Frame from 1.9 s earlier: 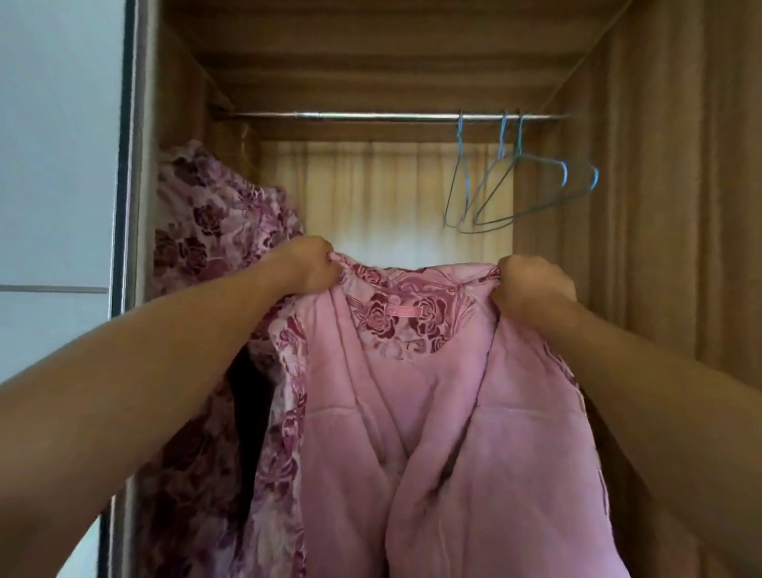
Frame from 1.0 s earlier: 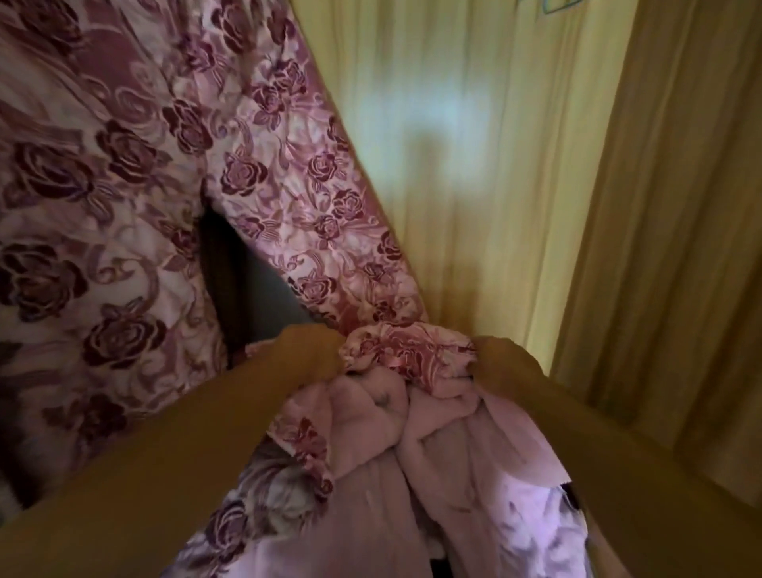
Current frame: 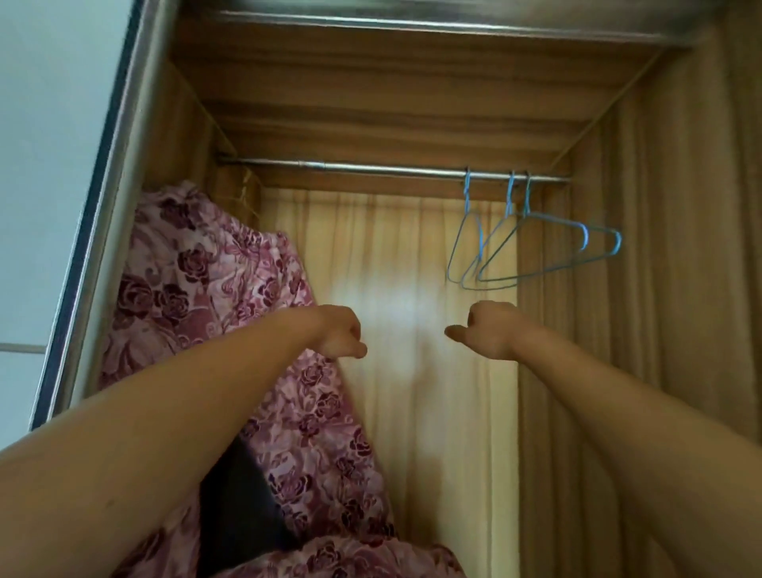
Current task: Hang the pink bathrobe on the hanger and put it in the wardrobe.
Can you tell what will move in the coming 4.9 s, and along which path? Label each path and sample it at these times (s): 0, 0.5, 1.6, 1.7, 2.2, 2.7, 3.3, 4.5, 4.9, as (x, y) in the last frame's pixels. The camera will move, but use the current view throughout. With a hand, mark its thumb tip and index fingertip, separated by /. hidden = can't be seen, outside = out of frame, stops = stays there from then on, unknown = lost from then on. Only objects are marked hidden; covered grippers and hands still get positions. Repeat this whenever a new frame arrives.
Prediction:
pink floral bathrobe: (351, 560) (351, 560) (351, 560) (351, 560) (351, 560) outside outside outside outside
blue wire hanger: (466, 247) (468, 249) (404, 365) (395, 386) (368, 436) (381, 444) (368, 468) (345, 495) (355, 472)
left hand: (367, 348)/(354, 344) (368, 318)/(361, 309) (387, 358)/(386, 334) (380, 367)/(380, 362) (331, 421)/(339, 433) (337, 424)/(345, 440) (343, 438)/(339, 458) (295, 509)/(288, 472) (299, 445)/(293, 457)
right hand: (447, 326)/(477, 335) (486, 251)/(484, 255) (511, 245)/(497, 287) (498, 268)/(487, 305) (416, 452)/(431, 467) (450, 507)/(459, 508) (450, 435)/(460, 435) (386, 479)/(385, 455) (391, 459)/(390, 432)

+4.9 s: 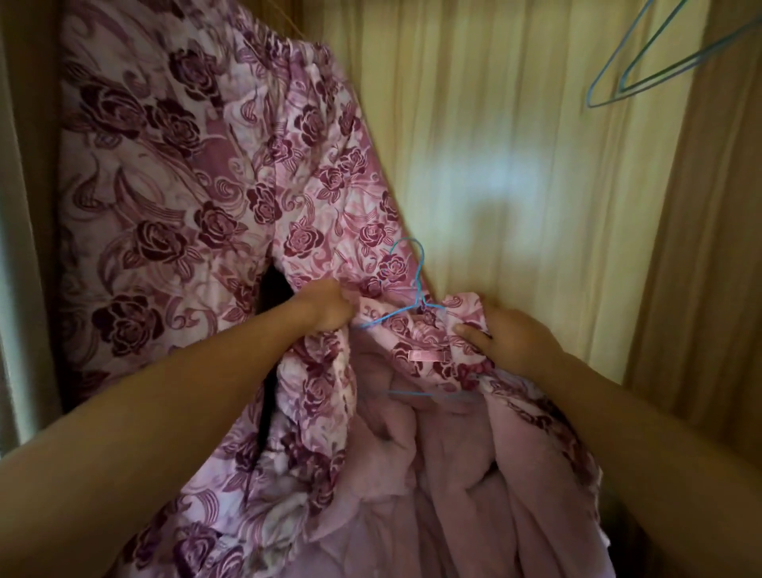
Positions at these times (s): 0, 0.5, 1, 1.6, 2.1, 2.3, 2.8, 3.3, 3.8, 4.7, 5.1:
pink floral bathrobe: (411, 465) (431, 357) (401, 213) (357, 156) (311, 134) (301, 143) (304, 189) (326, 248) (326, 248) (326, 248) hidden
blue wire hanger: (417, 336) (444, 234) (396, 83) (364, 38) outside outside (318, 18) (336, 31) (336, 31) hidden hidden
left hand: (352, 304)/(346, 315) (354, 255)/(361, 219) (298, 52)/(277, 43) outside outside outside (274, 23)/outside (314, 197)/(301, 191) (419, 368)/(403, 353) outside unknown
right hand: (457, 326)/(459, 298) (484, 228)/(496, 223) (454, 129)/(470, 135) (414, 79)/(425, 86) (371, 30)/(380, 36) (352, 40)/(362, 47) (348, 87)/(361, 78) (410, 220)/(419, 218) (547, 385)/(564, 383) unknown

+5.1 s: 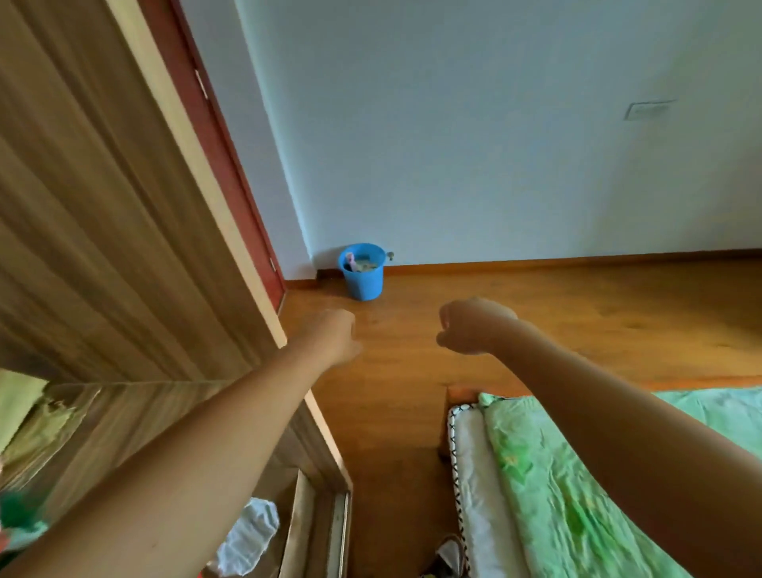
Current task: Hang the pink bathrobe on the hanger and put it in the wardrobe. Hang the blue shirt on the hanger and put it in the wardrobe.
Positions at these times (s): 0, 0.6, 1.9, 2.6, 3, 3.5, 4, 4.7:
left hand: (358, 340)/(352, 334) (534, 268)/(529, 262) (617, 199)/(625, 197) outside outside outside outside outside
right hand: (437, 336)/(443, 327) (610, 292)/(610, 293) (653, 236)/(667, 247) outside outside outside outside outside

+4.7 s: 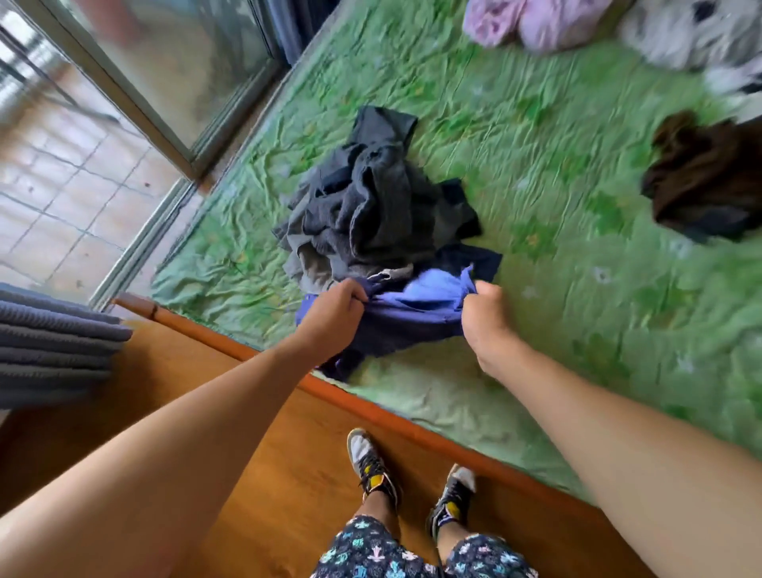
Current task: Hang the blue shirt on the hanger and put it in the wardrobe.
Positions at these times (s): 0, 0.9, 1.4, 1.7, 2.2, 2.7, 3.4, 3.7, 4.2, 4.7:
blue shirt: (405, 310) outside outside outside (597, 220) outside outside outside outside outside
left hand: (349, 303)/(363, 302) outside unknown

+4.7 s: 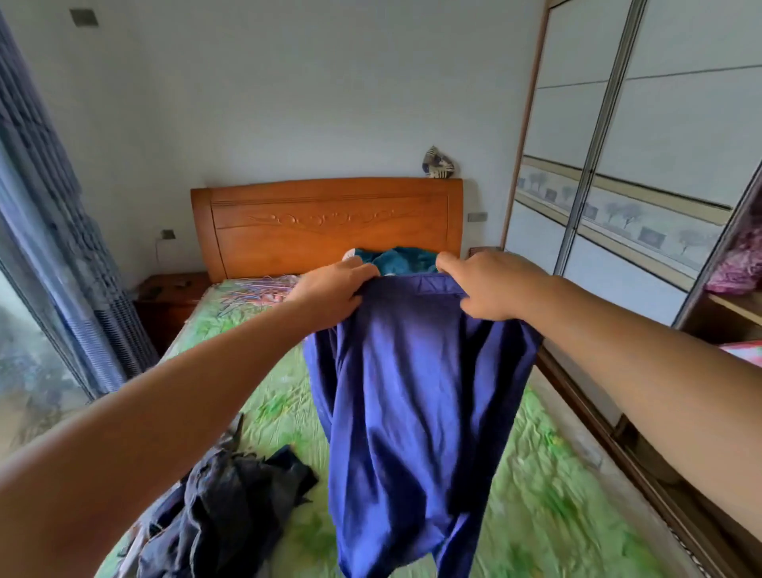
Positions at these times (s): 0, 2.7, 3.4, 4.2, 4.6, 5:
blue shirt: (411, 411) outside outside outside outside outside
left hand: (353, 298)/(372, 277) outside outside outside outside outside
right hand: (467, 296)/(446, 268) outside outside outside outside outside

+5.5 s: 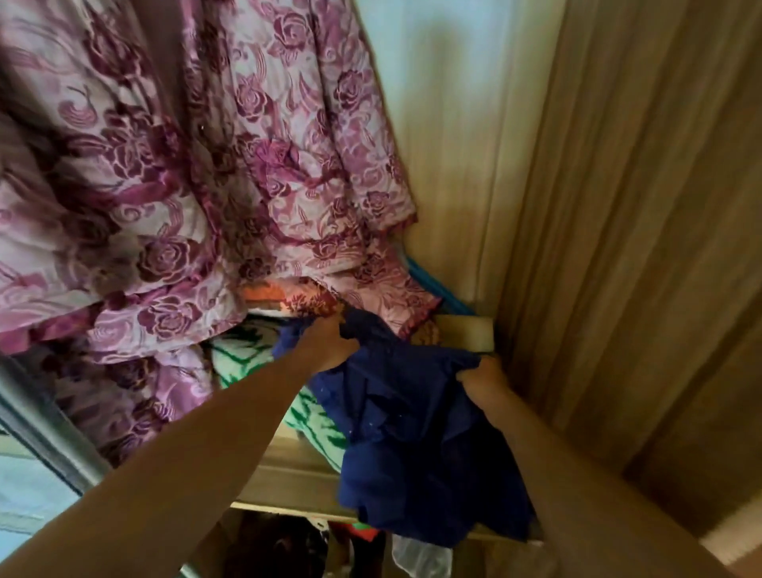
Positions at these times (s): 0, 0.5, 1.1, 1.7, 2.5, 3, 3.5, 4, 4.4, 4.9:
blue shirt: (417, 429) (384, 418) (384, 418) (384, 418) (384, 418) (384, 418) (384, 418) (384, 418) (385, 424) (402, 420)
blue wire hanger: outside outside outside outside outside outside (377, 204) (355, 314) (338, 330) (320, 294)
left hand: (354, 342)/(343, 325) (353, 260)/(344, 252) outside outside outside outside (344, 148)/(332, 172) (359, 271)/(344, 286) (346, 285)/(329, 301) (317, 247)/(316, 266)
right hand: (460, 378)/(462, 369) (432, 288)/(448, 291) outside outside unknown

